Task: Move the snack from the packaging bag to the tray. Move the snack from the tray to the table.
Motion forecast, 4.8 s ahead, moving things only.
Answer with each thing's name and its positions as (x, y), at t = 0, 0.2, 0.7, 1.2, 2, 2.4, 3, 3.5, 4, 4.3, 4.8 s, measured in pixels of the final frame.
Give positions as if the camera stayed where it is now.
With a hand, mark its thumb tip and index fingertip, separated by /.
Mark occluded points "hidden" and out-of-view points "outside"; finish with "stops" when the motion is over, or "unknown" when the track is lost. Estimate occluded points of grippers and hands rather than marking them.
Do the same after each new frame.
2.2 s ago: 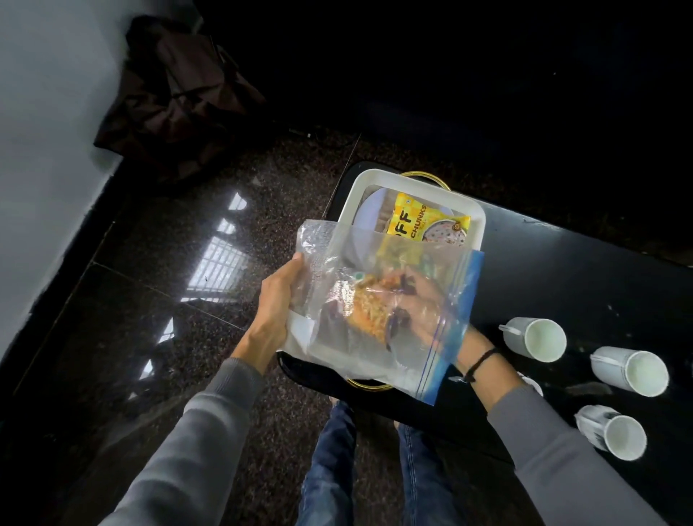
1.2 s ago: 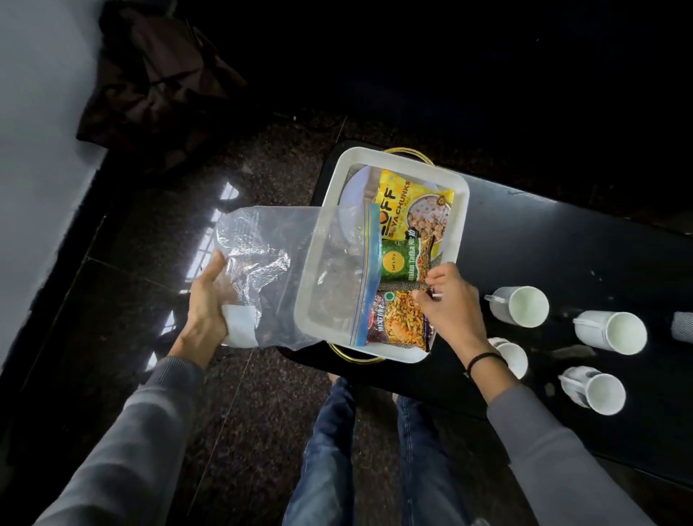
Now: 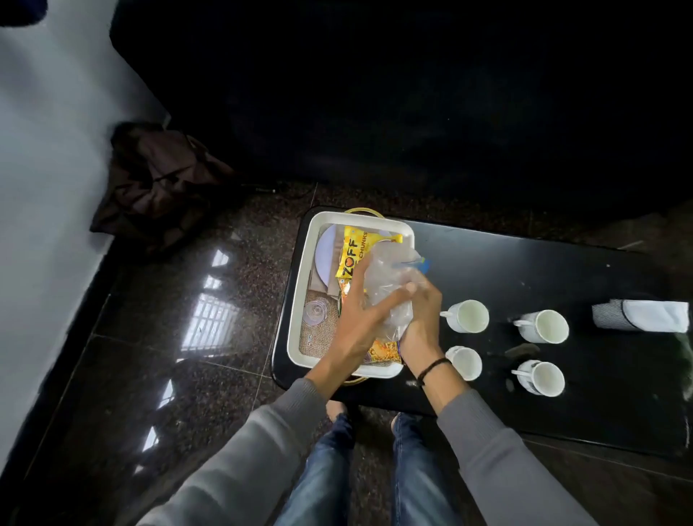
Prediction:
clear zip bag with blue seal: (390, 284) (386, 286) (392, 285) (515, 314) (690, 390) outside (646, 358) (646, 358) hidden hidden hidden
left hand: (407, 288)/(381, 250) (386, 271)/(385, 259) (380, 272)/(388, 278) (523, 288)/(520, 308) outside outside outside (643, 379)/(638, 386) (429, 323)/(432, 333) (346, 306)/(351, 308) (352, 257)/(342, 264)
right hand: (396, 278)/(386, 269) (398, 270)/(379, 278) (376, 283)/(389, 254) (530, 295)/(511, 306) outside outside outside (653, 378)/(646, 378) (434, 319)/(431, 321) (378, 289)/(379, 290) (385, 264)/(395, 264)

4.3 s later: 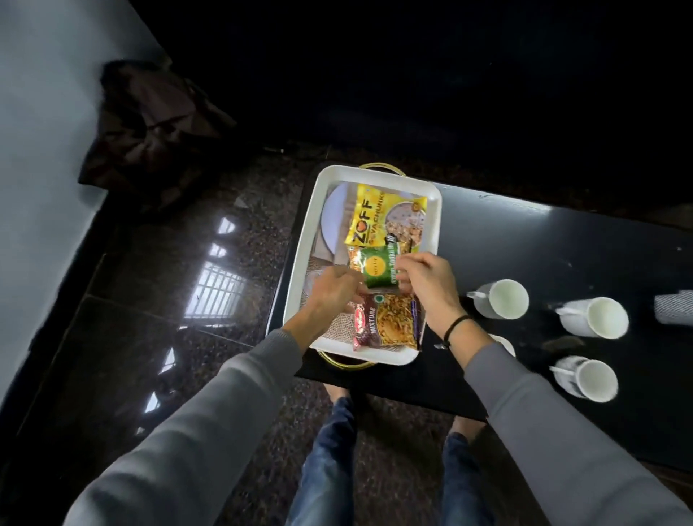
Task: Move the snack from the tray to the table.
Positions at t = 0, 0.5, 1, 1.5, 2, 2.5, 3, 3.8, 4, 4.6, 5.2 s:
yellow Zoff soya chunks packet: (387, 220) (390, 219) (405, 203) (484, 218) (503, 231) (507, 229) stops
green snack packet: (382, 266) (382, 266) (382, 266) (382, 266) (382, 266) (382, 266) (382, 271) (430, 233) (492, 224) (569, 234) (565, 237)
left hand: (355, 278)/(361, 281) (366, 221)/(353, 229) (384, 203)/(374, 200) (475, 206)/(463, 204) (497, 217)/(479, 208) (488, 233)/(472, 219) (397, 245)/(397, 242) (434, 224)/(405, 207) (499, 214)/(469, 211) (573, 222)/(548, 211) (557, 242)/(545, 219)
right hand: (396, 259)/(396, 260) (405, 231)/(417, 232) (424, 193)/(432, 202) (499, 229)/(505, 221) (527, 231)/(533, 235) (540, 237)/(544, 237) (429, 247)/(434, 242) (433, 241)/(431, 232) (497, 225)/(490, 220) (576, 226)/(572, 231) (571, 239)/(577, 235)

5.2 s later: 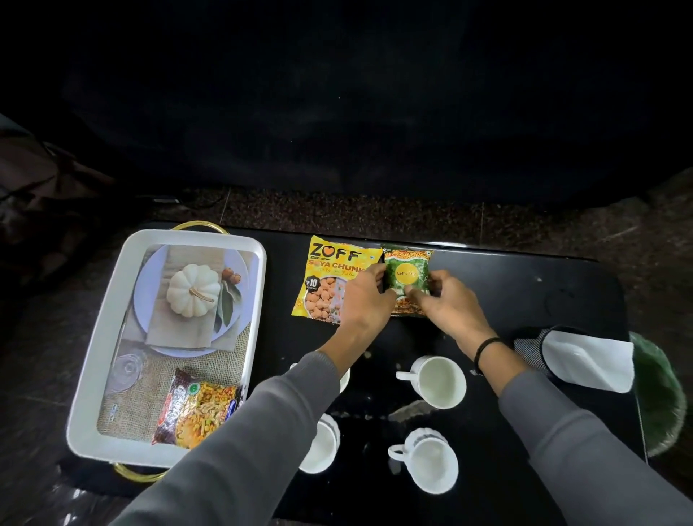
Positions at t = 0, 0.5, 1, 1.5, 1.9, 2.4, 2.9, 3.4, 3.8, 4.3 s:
maroon mixture snack packet: (198, 412) (198, 412) (198, 412) (181, 428) (201, 400) (316, 326) (478, 297) (476, 291) (467, 293) (473, 288)
left hand: (390, 292)/(382, 264) (309, 298)/(308, 275) (162, 369)/(172, 354) (167, 377)/(164, 383) (180, 358)/(186, 370) (299, 307)/(300, 300) (464, 292)/(460, 280) (440, 285)/(443, 270) (426, 291)/(423, 270) (415, 292)/(417, 289)
right hand: (405, 286)/(422, 278) (329, 297)/(347, 279) (176, 387)/(207, 360) (158, 417)/(191, 383) (196, 376)/(216, 362) (336, 297)/(347, 296) (482, 279)/(494, 273) (488, 287)/(500, 278) (476, 292)/(487, 289) (453, 288)/(460, 281)

